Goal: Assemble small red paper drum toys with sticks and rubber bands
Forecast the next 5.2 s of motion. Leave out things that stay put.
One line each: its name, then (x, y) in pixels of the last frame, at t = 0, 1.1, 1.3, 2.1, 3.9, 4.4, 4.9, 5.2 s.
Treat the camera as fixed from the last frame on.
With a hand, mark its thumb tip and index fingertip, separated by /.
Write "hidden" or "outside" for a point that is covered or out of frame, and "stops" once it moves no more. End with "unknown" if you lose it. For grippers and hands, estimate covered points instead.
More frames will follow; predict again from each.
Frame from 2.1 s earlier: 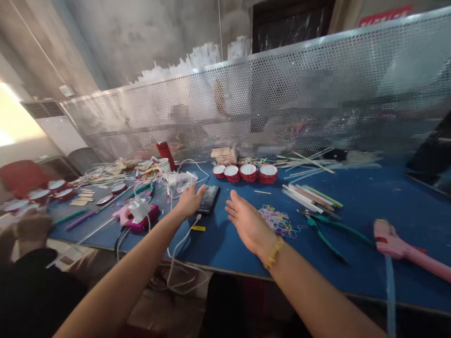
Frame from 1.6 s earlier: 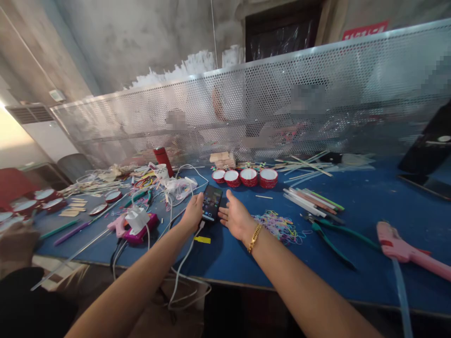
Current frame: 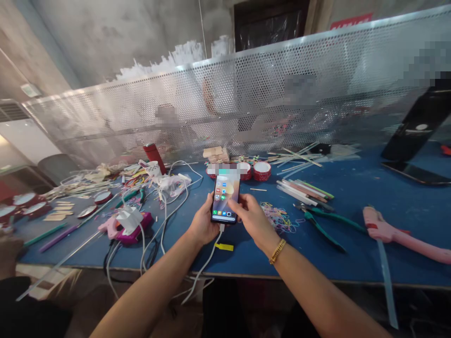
black smartphone: (225, 197) (226, 198) (228, 198) (227, 199) (217, 202) (220, 210) (218, 212) (217, 214)
white charging cable with yellow tag: (215, 245) (214, 247) (214, 247) (215, 246) (204, 246) (203, 252) stops
left hand: (214, 193)/(227, 191) (214, 194)/(227, 191) (216, 194)/(227, 190) (213, 194)/(226, 192) (208, 195)/(218, 197) (219, 200)/(224, 205) unknown

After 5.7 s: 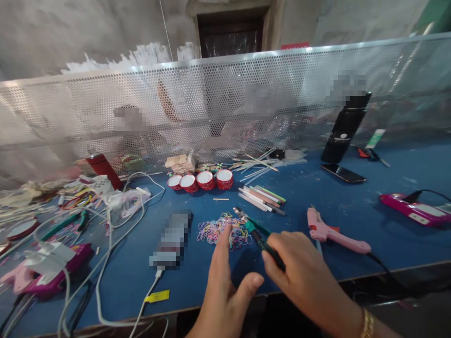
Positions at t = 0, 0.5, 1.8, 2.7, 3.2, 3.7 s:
teal-handled cutting pliers: (258, 234) (228, 251) (267, 229) stops
short wooden stick: (221, 199) (221, 199) (218, 202) (224, 189) (206, 170) (227, 154)
left hand: (251, 277)/(233, 230) (243, 263)/(239, 236) (239, 312)/(239, 310) (202, 200)/(203, 206) (195, 207)/(195, 217) (185, 178)/(188, 183)
right hand: (269, 250)/(271, 258) (252, 283)/(250, 238) (226, 200)/(226, 202) (223, 193)/(223, 197) (205, 173)/(204, 179) (229, 158)/(232, 164)

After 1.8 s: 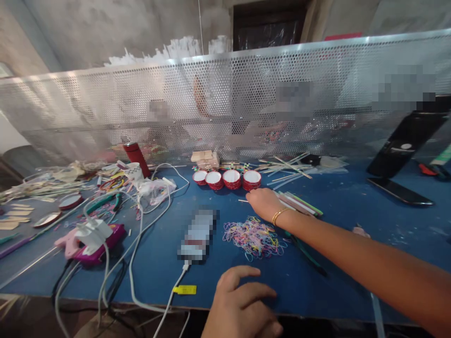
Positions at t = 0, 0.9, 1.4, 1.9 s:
short wooden stick: (244, 201) (254, 188) (239, 165) (270, 151)
left hand: (277, 324)/(276, 322) (231, 196)/(231, 203) (228, 203)/(226, 214) (219, 172)/(222, 177)
right hand: (254, 200)/(252, 202) (254, 192)/(252, 196) (238, 169)/(237, 175) (273, 156)/(277, 163)

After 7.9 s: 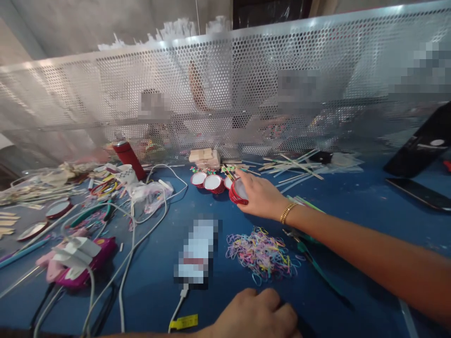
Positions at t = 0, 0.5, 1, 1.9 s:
stack of red drum shells: (239, 192) (227, 199) (258, 196) (244, 206)
right hand: (240, 203)/(235, 170) (234, 212)/(219, 188) (256, 209)/(250, 176) (244, 214)/(232, 183)

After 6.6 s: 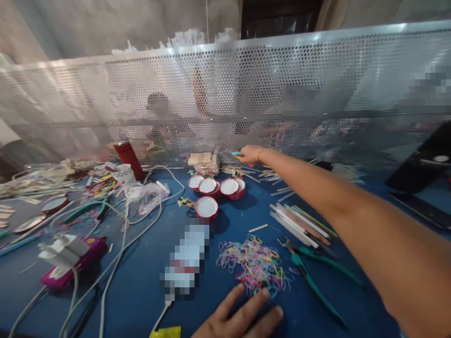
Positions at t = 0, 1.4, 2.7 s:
yellow marker: hidden (228, 296) (239, 310)
bunch of red, teal and grey markers: (237, 154) outside outside
left hand: outside (232, 297)/(232, 288) outside/(260, 305)
right hand: (242, 163)/(246, 163) outside (272, 334)/(259, 299)

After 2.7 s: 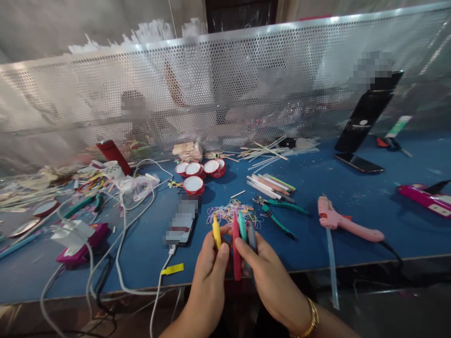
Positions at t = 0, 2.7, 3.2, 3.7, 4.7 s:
right hand: (235, 235)/(231, 227) (253, 280)/(237, 282) unknown

